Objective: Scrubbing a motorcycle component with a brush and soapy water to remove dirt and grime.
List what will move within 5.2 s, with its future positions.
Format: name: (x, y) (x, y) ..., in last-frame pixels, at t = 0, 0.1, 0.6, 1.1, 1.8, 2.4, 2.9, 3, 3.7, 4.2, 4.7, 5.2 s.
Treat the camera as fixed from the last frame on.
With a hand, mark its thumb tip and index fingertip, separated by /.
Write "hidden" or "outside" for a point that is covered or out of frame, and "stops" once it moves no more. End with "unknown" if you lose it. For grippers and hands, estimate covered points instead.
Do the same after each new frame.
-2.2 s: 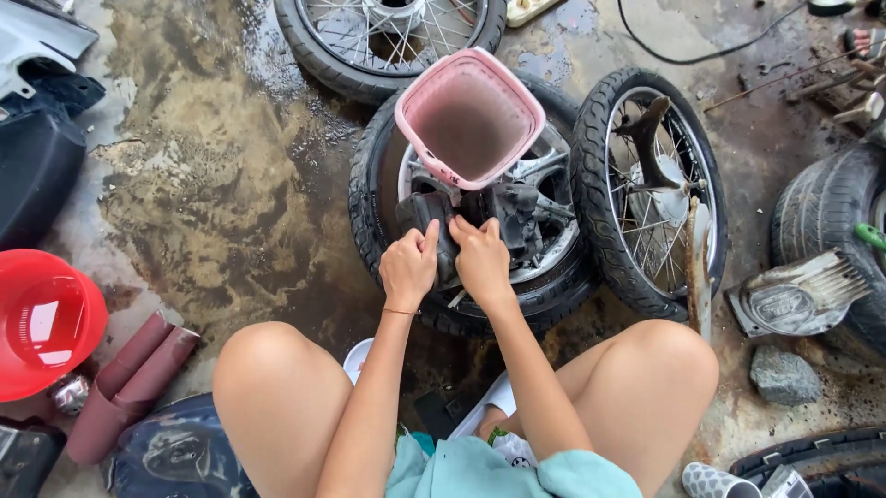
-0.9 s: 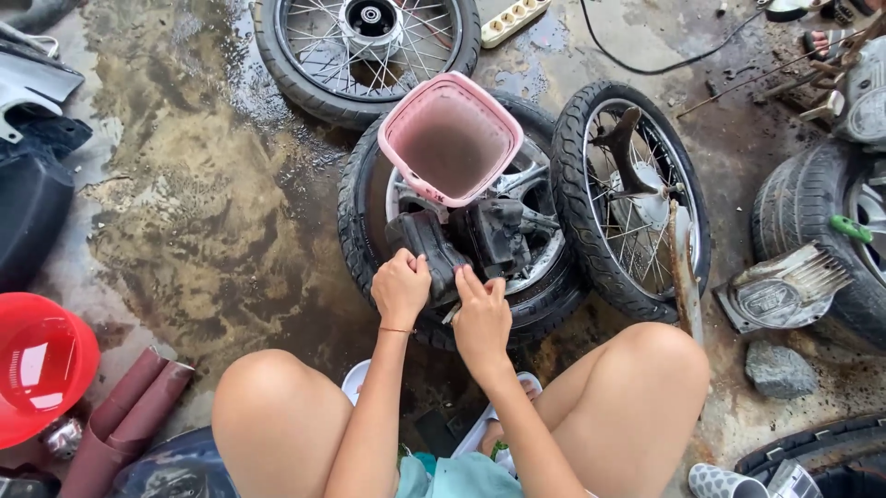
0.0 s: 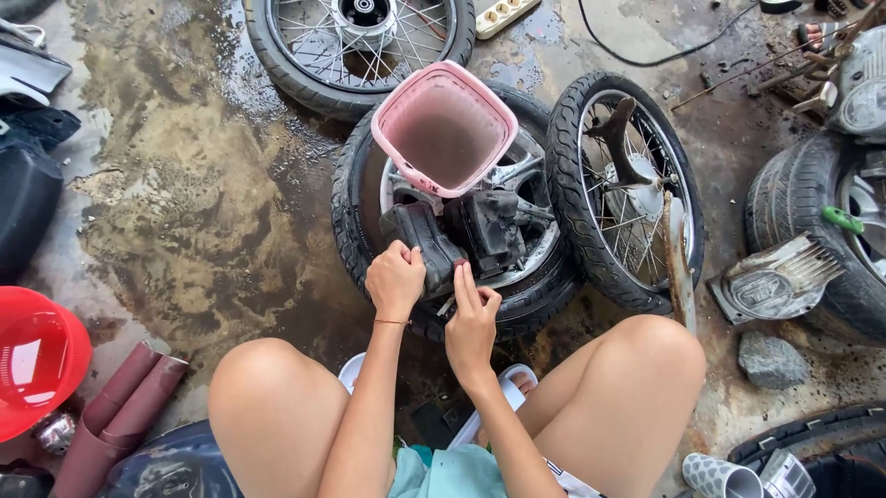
black motorcycle engine part: (425, 242) (426, 243) (423, 240) (420, 238) (420, 235) (414, 234) (411, 233) (411, 233) stops
small maroon sandpaper piece: (460, 261) (460, 261) (457, 253) (448, 244) (440, 242) (430, 223) (424, 239) (421, 230) (413, 210) stops
right hand: (468, 303)/(457, 268) (472, 298)/(461, 267) (474, 290)/(456, 257) (467, 278)/(448, 248) (451, 266)/(436, 250) (437, 246)/(430, 237) (441, 260)/(423, 243) (435, 251)/(420, 229) (419, 234)/(418, 213) (424, 242)/(413, 207) (429, 238)/(416, 211) (421, 242)/(418, 211)

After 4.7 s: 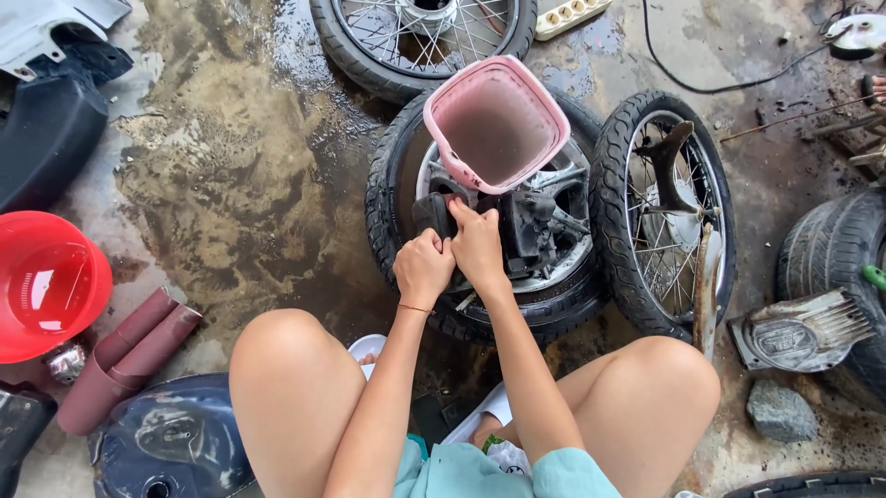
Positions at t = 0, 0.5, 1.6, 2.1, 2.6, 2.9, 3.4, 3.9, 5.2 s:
black motorcycle engine part: (436, 220) (440, 217) (450, 219) (453, 231) (458, 237) (457, 239) (450, 229) stops
small maroon sandpaper piece: (450, 199) (451, 201) hidden (467, 247) (497, 157) (491, 157) (460, 238) (456, 229) (460, 244)
left hand: (447, 243)/(436, 257) (445, 239)/(435, 256) (462, 230)/(442, 257) (434, 227)/(427, 236) (442, 225)/(426, 235) (438, 228)/(426, 238) (433, 223)/(424, 237) (433, 224)/(424, 236) (437, 222)/(417, 230)
right hand: (459, 231)/(451, 202) (451, 234)/(454, 202) (466, 249)/(461, 235) (479, 266)/(466, 252) (501, 168)/(492, 160) (498, 159)/(491, 155) (472, 261)/(459, 241) (471, 245)/(453, 231) (474, 263)/(457, 246)

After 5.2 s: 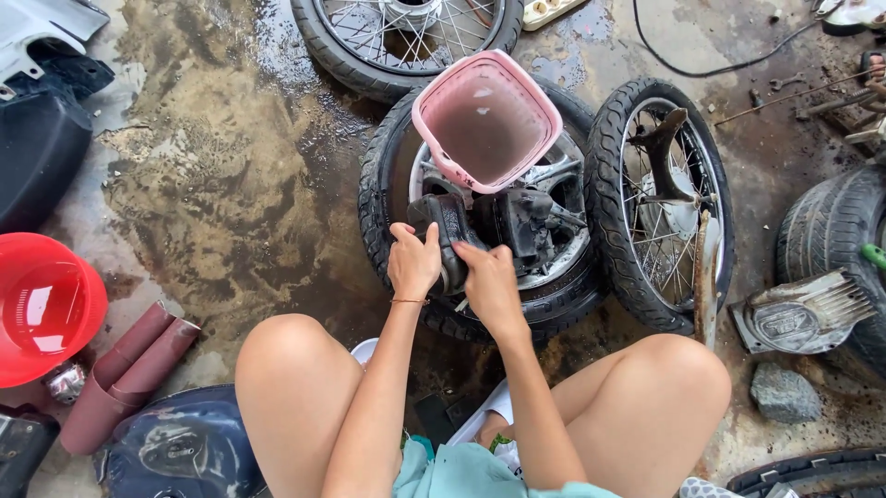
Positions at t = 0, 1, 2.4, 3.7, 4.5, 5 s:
small maroon sandpaper piece: (457, 245) (454, 252) (469, 256) (449, 220) (449, 219) (455, 233)
right hand: (472, 264)/(454, 247) (468, 280)/(449, 256) (486, 283)/(467, 261) (457, 239)/(442, 227) (460, 236)/(443, 225) (470, 258)/(450, 241)

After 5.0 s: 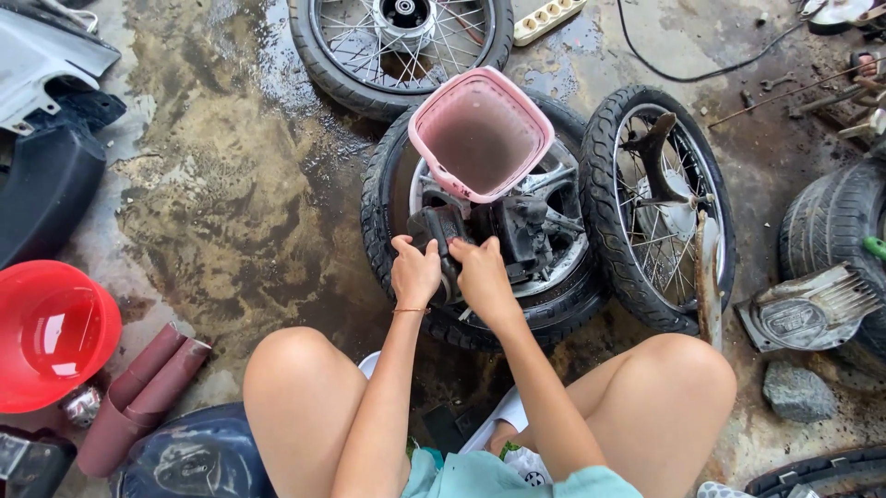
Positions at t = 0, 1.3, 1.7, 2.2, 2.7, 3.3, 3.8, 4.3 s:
small maroon sandpaper piece: (453, 242) (445, 210) (438, 207) (440, 208) (441, 211) (446, 234) (447, 230) (456, 256)
right hand: (468, 266)/(448, 250) (459, 232)/(441, 216) (456, 225)/(441, 213) (452, 223)/(440, 213) (449, 229)/(435, 223) (456, 251)/(442, 243) (457, 252)/(442, 242) (474, 279)/(453, 265)

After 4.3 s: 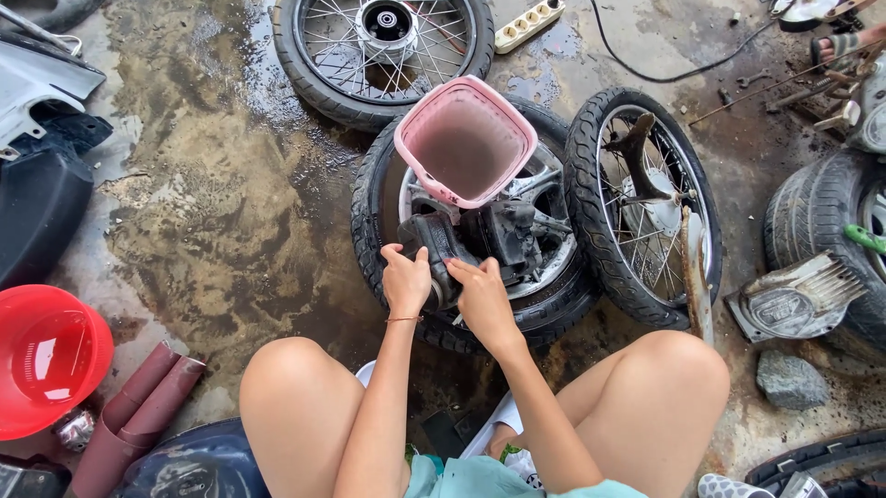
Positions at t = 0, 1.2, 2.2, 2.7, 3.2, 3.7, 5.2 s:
small maroon sandpaper piece: (448, 261) (444, 270) (436, 275) (450, 266) hidden hidden hidden
right hand: (467, 283)/(446, 271) (462, 296)/(441, 283) (444, 280)/(437, 280) (465, 265)/(454, 275) (460, 269)/(448, 281) (459, 277)/(445, 282) (461, 279)/(445, 280)

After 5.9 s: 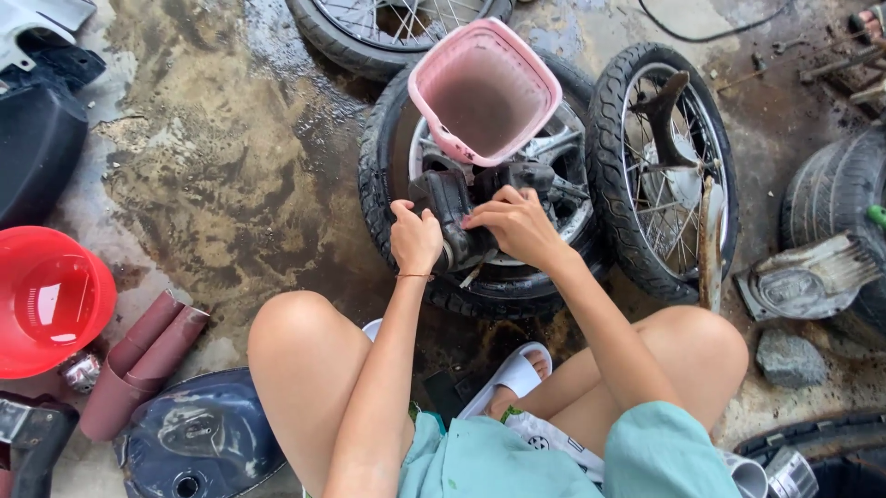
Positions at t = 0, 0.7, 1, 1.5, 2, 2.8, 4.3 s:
small maroon sandpaper piece: (467, 221) (462, 223) (470, 223) (450, 227) (456, 228) (453, 233) (444, 234)
right hand: (486, 217)/(473, 227) (468, 223)/(459, 219) (473, 222)/(464, 219) (458, 228)/(450, 222) (468, 223)/(457, 222) (463, 228)/(451, 228) (453, 229)/(441, 228)

